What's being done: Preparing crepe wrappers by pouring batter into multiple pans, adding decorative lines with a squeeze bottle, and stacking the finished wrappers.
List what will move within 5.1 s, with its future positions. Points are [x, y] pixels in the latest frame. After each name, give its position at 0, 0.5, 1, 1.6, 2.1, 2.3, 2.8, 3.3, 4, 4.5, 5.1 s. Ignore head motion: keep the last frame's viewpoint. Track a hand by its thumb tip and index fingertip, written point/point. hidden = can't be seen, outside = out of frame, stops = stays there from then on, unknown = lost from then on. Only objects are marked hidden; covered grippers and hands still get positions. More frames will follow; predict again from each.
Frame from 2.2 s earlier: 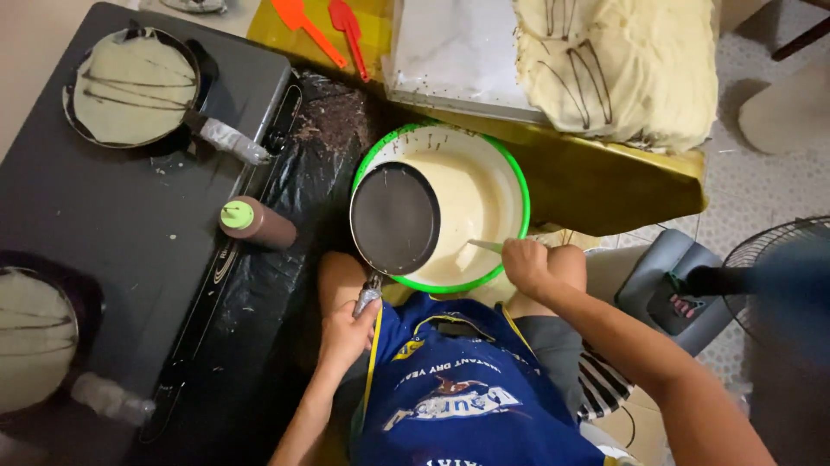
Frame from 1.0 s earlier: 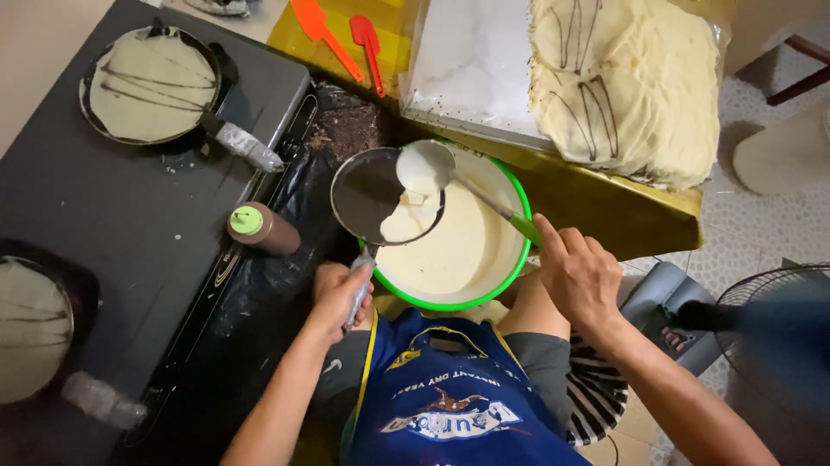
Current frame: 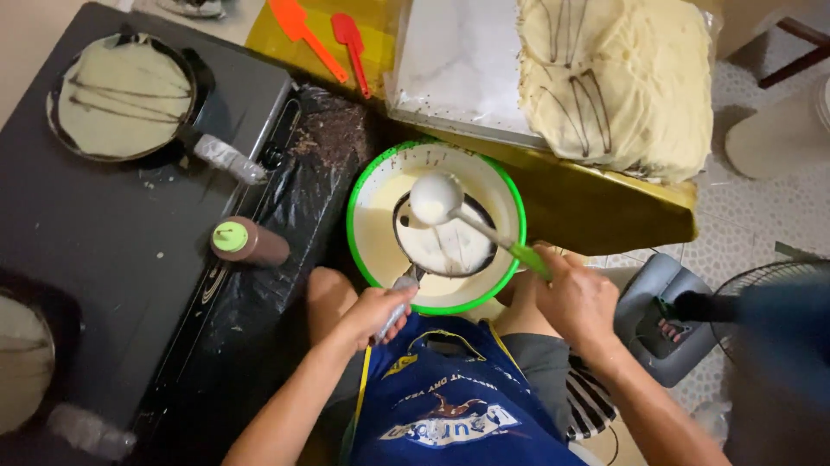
black frying pan with wrapped handle: [445, 234] [471, 229] [465, 203] [432, 230] [406, 227] [402, 219] [271, 110] [131, 94] [123, 96] stops
black frying pan with wrapped handle: [123, 98] [123, 98] [123, 98] [123, 98] [123, 98] [123, 98] [126, 27] [405, 87] [586, 24] [414, 63] [122, 328]
ladle with green handle: [488, 233] [521, 207] [500, 248] [496, 282] [484, 289] [488, 292] [499, 297] stops
left hand: [415, 286]/[407, 313] [439, 325]/[442, 340] [436, 302]/[432, 318] [378, 294]/[361, 303] [358, 289]/[355, 301] [385, 299]/[380, 300] [317, 210]/[327, 230] [217, 140]/[242, 151] [369, 261]/[398, 270] [457, 228]/[428, 194] [242, 420]/[246, 431]
right hand: [542, 277]/[538, 251] [587, 271]/[580, 235] [562, 302]/[563, 275] [526, 303]/[520, 301] [516, 302]/[514, 304] [383, 214]/[380, 195] [235, 110]/[233, 123] [488, 183]/[461, 173] [633, 111]/[639, 75] [468, 218]/[487, 179] [243, 254]/[267, 211]

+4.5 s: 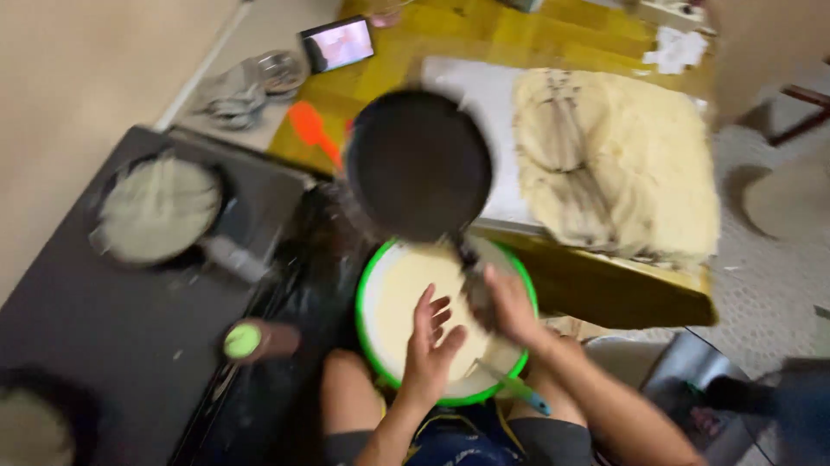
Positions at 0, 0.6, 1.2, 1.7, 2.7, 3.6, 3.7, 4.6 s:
black frying pan with wrapped handle: [418, 166] [138, 430] [440, 353] [393, 341] [421, 324] [395, 324] [400, 323] [404, 298]
ladle with green handle: [508, 383] [508, 383] [508, 383] [508, 383] [508, 383] [498, 353] [515, 341] [500, 335]
chocolate squeeze bottle with green cap: [261, 340] [273, 323] [473, 376] [461, 342] [266, 337] stops
left hand: [460, 330]/[432, 290] outside [430, 449]/outside [387, 454]/outside [401, 465]/outside [377, 424]/[353, 439] [379, 419]/[353, 433] [380, 374]/[382, 398]
right hand: [475, 305]/[490, 272] [256, 348]/[281, 302] [502, 389]/[491, 350] [453, 353]/[479, 289] [589, 339]/[591, 333] [531, 356]/[525, 344] [550, 355]/[544, 354] [566, 373]/[553, 345]

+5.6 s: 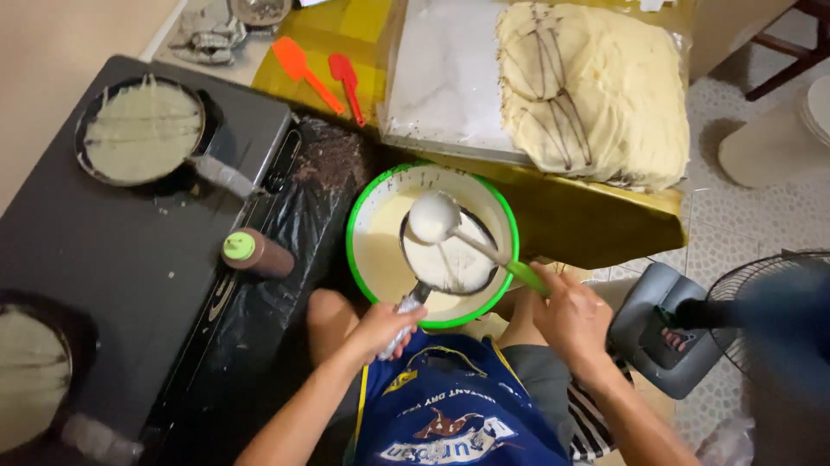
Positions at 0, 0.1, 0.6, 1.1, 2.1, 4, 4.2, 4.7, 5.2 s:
black frying pan with wrapped handle: [449, 250] [457, 248] [463, 241] [428, 246] [381, 265] hidden [5, 373] stops
black frying pan with wrapped handle: [26, 375] [26, 375] [26, 375] [26, 375] [37, 359] [556, 39] [521, 25] [219, 246] [235, 307]
ladle with green handle: [488, 252] [491, 248] [507, 223] [483, 293] [496, 307] stops
chocolate squeeze bottle with green cap: [258, 254] [258, 254] [258, 254] [258, 254] [258, 254] [258, 254] [258, 254] [281, 249] [305, 244]
left hand: [425, 310]/[412, 328] [426, 318]/[414, 335] [423, 326]/[417, 345] [378, 316]/[366, 328] [370, 315]/[358, 315] [331, 329]/[314, 331] [381, 325]/[353, 316] [328, 340]/[319, 327] [284, 408]/[285, 427]
right hand: [538, 294]/[535, 264] [539, 291]/[536, 262] [564, 280]/[566, 245] [518, 305]/[518, 310] [105, 422]/[130, 422] [598, 117]/[608, 79] [592, 92]/[586, 57] [338, 333]/[322, 305] [293, 254]/[316, 211]

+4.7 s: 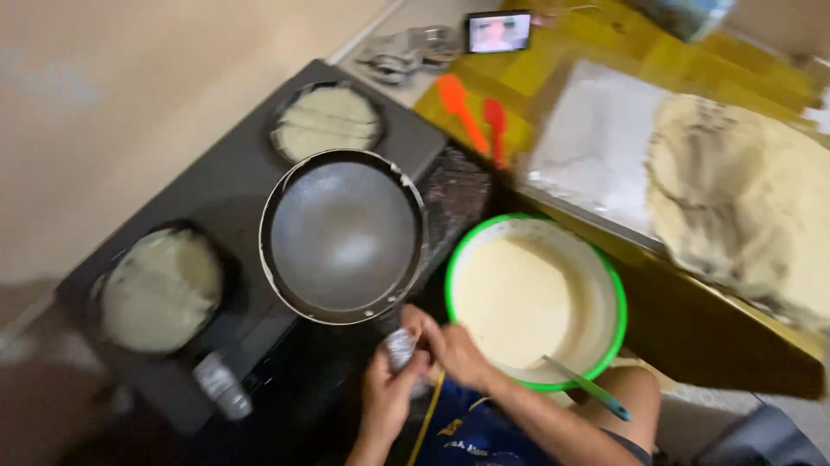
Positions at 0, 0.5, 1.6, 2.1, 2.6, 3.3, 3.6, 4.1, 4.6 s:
black frying pan with wrapped handle: [342, 236] [314, 298] [380, 266] [400, 229] [420, 193] outside outside [457, 285] [440, 299]
chocolate squeeze bottle with green cap: [402, 257] [426, 260] [520, 263] [435, 265] [368, 266] stops
small red spatula: [495, 128] [495, 128] [495, 128] [495, 128] [508, 115] outside outside [553, 252] [498, 134]
left hand: [422, 356]/[414, 340] [357, 404]/[353, 422] [400, 388]/[397, 395] unknown
right hand: [423, 351]/[421, 321] [410, 265]/[439, 233] [503, 276]/[523, 238] [447, 219]/[450, 214] [504, 146]/[505, 146] outside outside [569, 287]/[559, 258] [522, 236]/[516, 214]

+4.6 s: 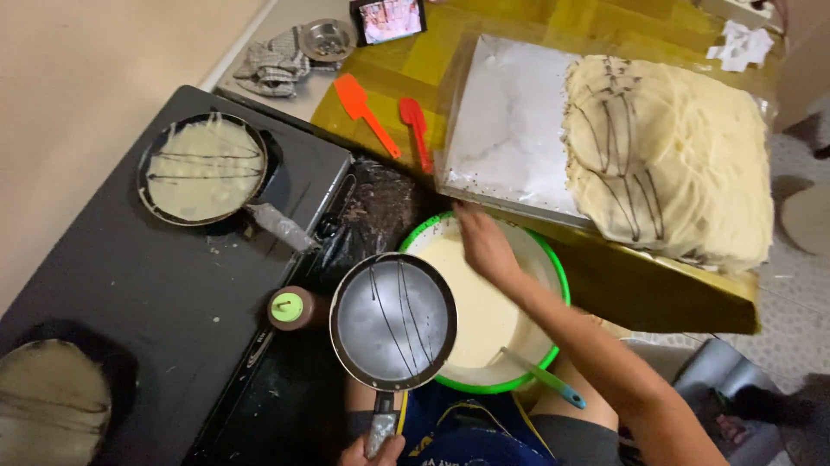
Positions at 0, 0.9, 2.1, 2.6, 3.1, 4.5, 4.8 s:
black frying pan with wrapped handle: [393, 321] [458, 295] [473, 269] [513, 331] [531, 317] [445, 295] [421, 274]
ladle with green handle: [542, 375] [582, 338] [550, 344] [553, 320] [577, 315] [546, 381] [546, 381]
left hand: [395, 430]/[382, 431] [427, 374]/[400, 380] [475, 372]/[474, 387] [483, 386]/[461, 403] [478, 404]/[469, 422] [429, 371]/[410, 383] [429, 356]/[431, 376]
right hand: [466, 235]/[455, 213] [631, 366]/[632, 344] [619, 399]/[611, 371] [591, 369]/[596, 342] [627, 376]/[632, 340] [380, 252]/[380, 236] [267, 204]/[264, 224]

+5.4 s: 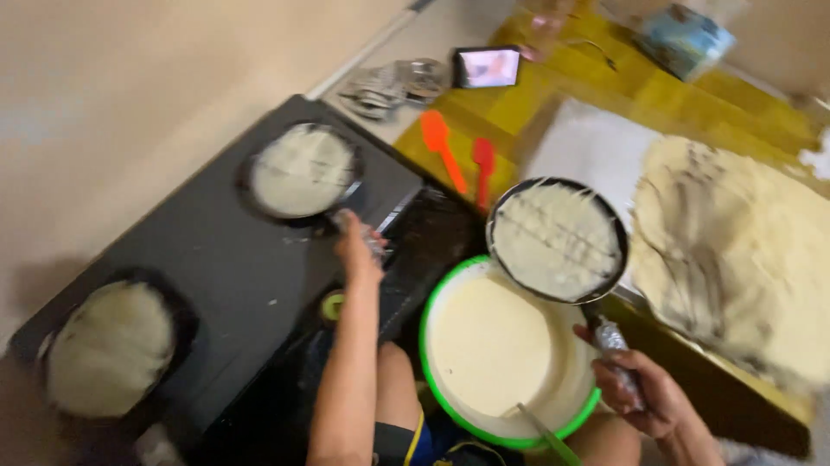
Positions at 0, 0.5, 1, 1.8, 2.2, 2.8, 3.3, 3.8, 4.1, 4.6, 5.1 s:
black frying pan with wrapped handle: [558, 241] [733, 221] [712, 217] [269, 305] [256, 343] [551, 412] [507, 365] [148, 357] [396, 330] [478, 355] [496, 343]
ladle with green handle: [547, 435] [547, 435] [547, 435] [547, 435] [547, 435] [547, 435] [547, 435] [547, 435] [558, 421] [575, 398] [568, 406]
chocolate squeeze bottle with green cap: [333, 307] [333, 307] [333, 307] [383, 308] [404, 309] [596, 423] [618, 407] [338, 310] [329, 304] stops
left hand: [349, 213]/[365, 227] [320, 232]/[349, 236] [425, 340]/[451, 350] [317, 432]/[319, 436] outside outside [455, 459]/outside outside outside [428, 424]/[405, 423] [448, 396]/[435, 409]
right hand: [615, 357]/[578, 333] [727, 347]/[758, 312] [764, 317]/[771, 278] [364, 346]/[387, 310] [381, 312]/[410, 289] [607, 447]/[598, 440] [577, 413]/[620, 373] [321, 348]/[345, 300] [471, 385]/[478, 371] [620, 433]/[612, 427] outside/[621, 435]

